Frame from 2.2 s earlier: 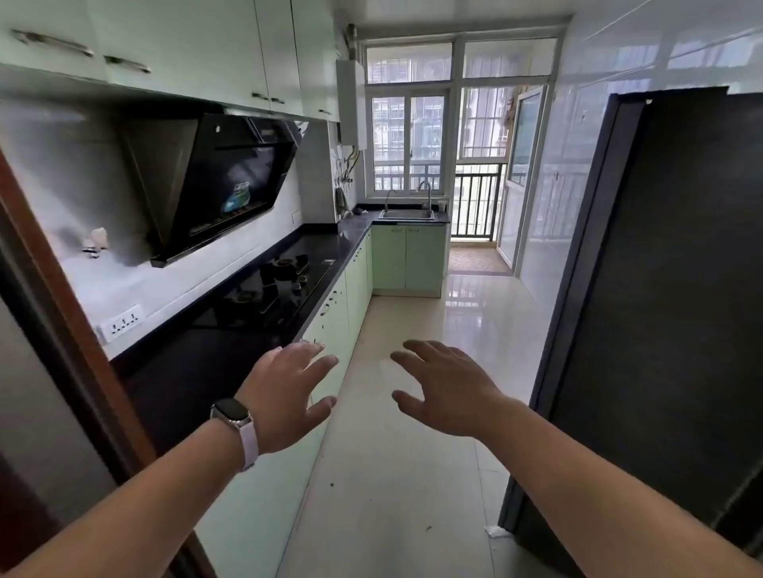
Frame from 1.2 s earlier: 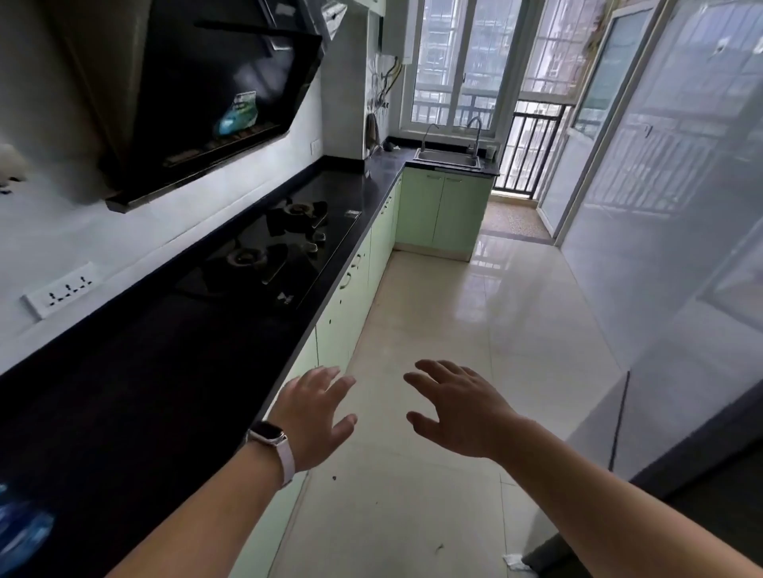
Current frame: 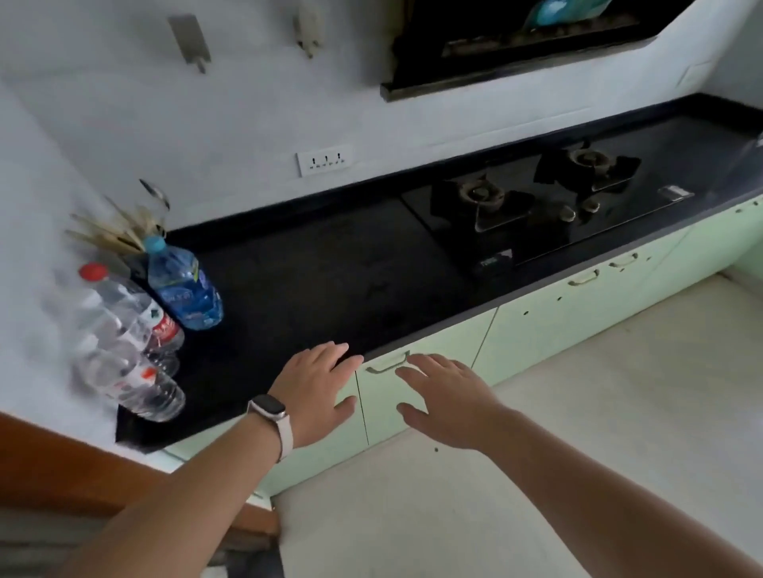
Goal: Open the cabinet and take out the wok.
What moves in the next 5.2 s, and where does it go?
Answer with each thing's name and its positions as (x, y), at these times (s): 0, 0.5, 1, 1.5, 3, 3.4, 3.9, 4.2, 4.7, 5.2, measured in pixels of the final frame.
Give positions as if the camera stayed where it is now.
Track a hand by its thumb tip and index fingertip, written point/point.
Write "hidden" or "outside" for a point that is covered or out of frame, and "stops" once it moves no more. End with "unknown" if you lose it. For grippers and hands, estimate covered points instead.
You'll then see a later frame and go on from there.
light green cabinet door: (423, 375) (423, 375) (428, 351) (431, 382) (501, 418) (519, 412) (522, 416) (533, 403) stops
black wok with long handle: hidden hidden hidden hidden hidden hidden hidden (410, 353) (410, 353) (401, 333)
left hand: (356, 392)/(358, 354) (363, 369)/(368, 339) (359, 360)/(367, 336) (360, 363)/(368, 338) (543, 451)/(553, 414) (556, 431)/(583, 404) (502, 406)/(527, 386) (412, 361)/(434, 341) (395, 339)/(420, 324) (397, 338)/(421, 325)
right hand: (400, 400)/(398, 363) (381, 394)/(381, 368) (377, 389)/(379, 367) (405, 415)/(413, 407) (558, 480)/(555, 454) (605, 469)/(600, 443) (556, 451)/(557, 427) (491, 412)/(490, 389) (435, 358)/(435, 335) (424, 334)/(429, 324)

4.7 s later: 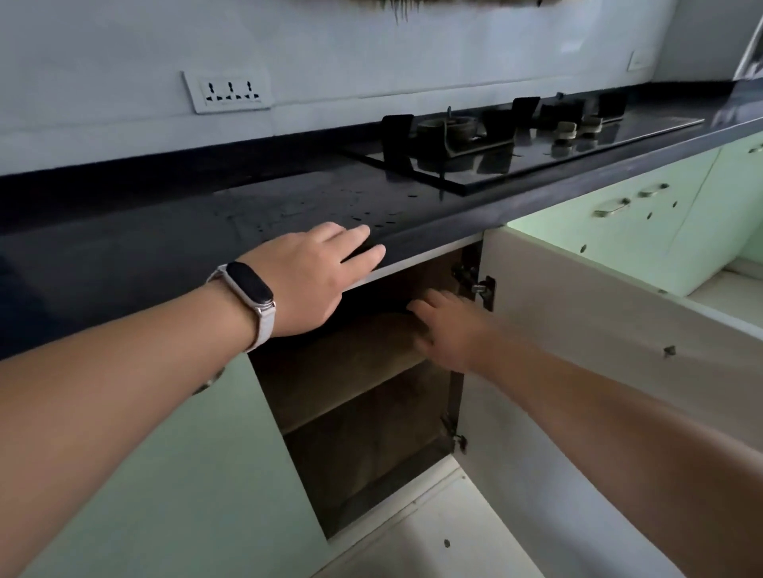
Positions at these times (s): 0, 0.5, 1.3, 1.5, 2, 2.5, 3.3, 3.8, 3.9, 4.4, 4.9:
black wok with long handle: (346, 307) (350, 308) (333, 339) (343, 344) (344, 340) (345, 334) (352, 348) (354, 356) (357, 360) (378, 382) (412, 443)
right hand: (413, 336)/(408, 300) (393, 320)/(400, 307) (428, 393)/(434, 394) (439, 414)/(438, 404) (408, 379)/(410, 377) (381, 378)/(372, 385) (392, 405)/(386, 419) (388, 426)/(389, 434) (389, 434)/(391, 441) (419, 470)/(420, 482) (472, 554)/outside

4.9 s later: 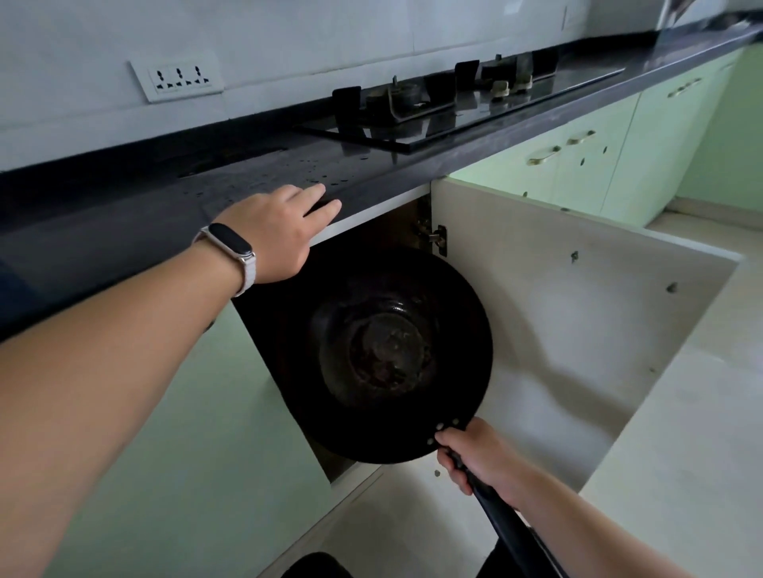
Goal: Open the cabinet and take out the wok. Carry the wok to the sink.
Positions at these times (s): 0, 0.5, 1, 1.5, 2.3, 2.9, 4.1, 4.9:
black wok with long handle: (379, 353) (421, 382) (475, 310) hidden outside outside outside outside
left hand: (293, 233)/(325, 202) (341, 257)/(353, 229) (344, 198)/(349, 142) outside outside outside outside outside
right hand: (441, 442)/(449, 459) (503, 494)/(512, 509) (739, 566)/outside unknown

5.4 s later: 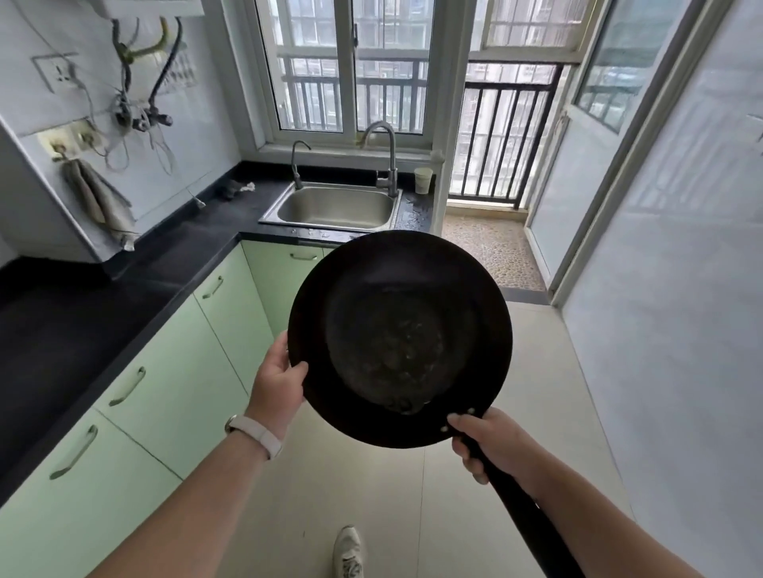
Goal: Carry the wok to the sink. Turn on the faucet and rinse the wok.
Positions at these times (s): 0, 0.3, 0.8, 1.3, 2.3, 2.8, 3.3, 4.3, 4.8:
black wok with long handle: (399, 338) (367, 263) (336, 218) (341, 187) (321, 183) (327, 183) (329, 186) (333, 189) (335, 186)
left hand: (306, 362)/(308, 326) (294, 283)/(296, 255) (277, 237)/(279, 214) (292, 206)/(295, 187) (286, 197)/(289, 187) (304, 181)/(303, 175) (371, 164)/(374, 165) (374, 175)/(376, 176) (371, 178)/(372, 180)
right hand: (450, 421)/(458, 444) (404, 326)/(406, 338) (367, 266)/(368, 271) (368, 221)/(372, 223) (334, 203)/(334, 199) (338, 201)/(338, 197) (340, 203)/(340, 200) (343, 204)/(344, 204) (346, 204)/(347, 200)

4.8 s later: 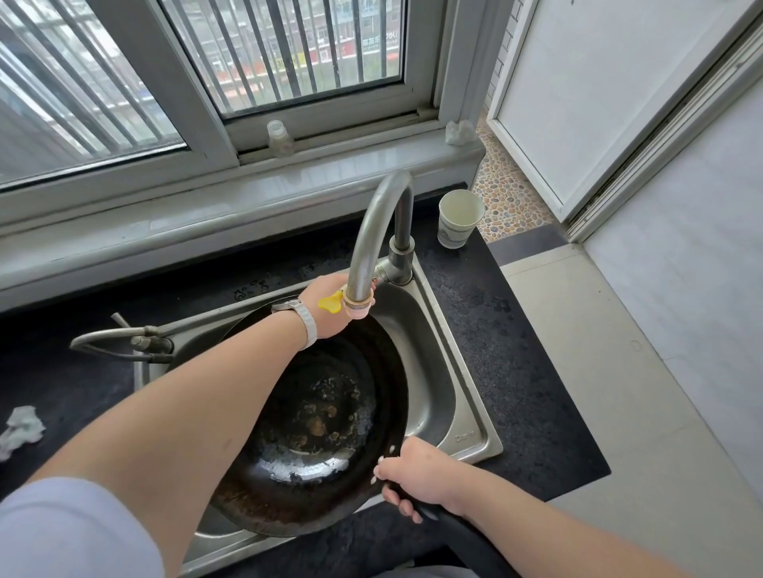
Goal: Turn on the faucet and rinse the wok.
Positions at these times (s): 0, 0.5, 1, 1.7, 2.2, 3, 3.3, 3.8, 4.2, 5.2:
black wok with long handle: (308, 415) (306, 417) (304, 420) (288, 411) (280, 372) (376, 368) (418, 374) (476, 400) (449, 427) (305, 458)
left hand: (362, 297)/(363, 293) (367, 298)/(370, 287) (375, 294)/(376, 284) (284, 326)/(277, 299) (183, 416)/(164, 379) (287, 415)/(288, 399) (314, 397)/(320, 388) (360, 369)/(370, 355) (343, 378)/(349, 376) (184, 461)/(202, 446)
right hand: (380, 474)/(396, 497) (381, 471)/(392, 493) (378, 474)/(390, 494) (369, 464)/(389, 495) (370, 436)/(389, 468) (458, 459)/(470, 491) (495, 478)/(515, 534) (558, 529)/(567, 563) (536, 544)/outside (407, 485)/(421, 499)

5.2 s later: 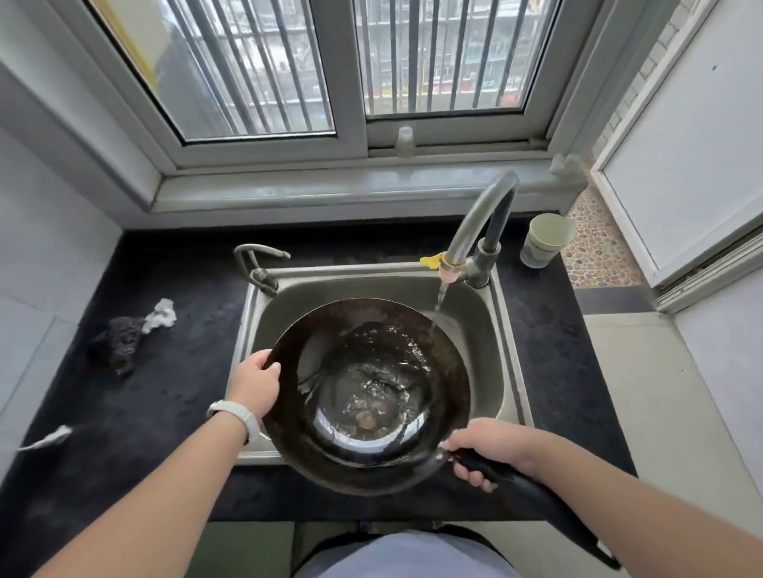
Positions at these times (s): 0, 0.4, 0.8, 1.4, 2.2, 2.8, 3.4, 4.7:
black wok with long handle: (366, 394) (348, 379) (343, 343) (358, 304) (403, 340) (396, 385) (373, 379) (371, 336)
left hand: (275, 366)/(290, 359) (251, 366)/(267, 355) (244, 368)/(243, 345) (267, 351)/(275, 327) (316, 367)/(328, 350) (304, 374)/(319, 357) (282, 378)/(304, 345) (306, 320)/(301, 305)
right hand: (446, 446)/(456, 460) (433, 419)/(440, 429) (432, 376)/(440, 382) (450, 324)/(449, 329) (487, 372)/(480, 376) (480, 430)/(488, 444) (464, 451)/(475, 430) (446, 401)/(441, 409)

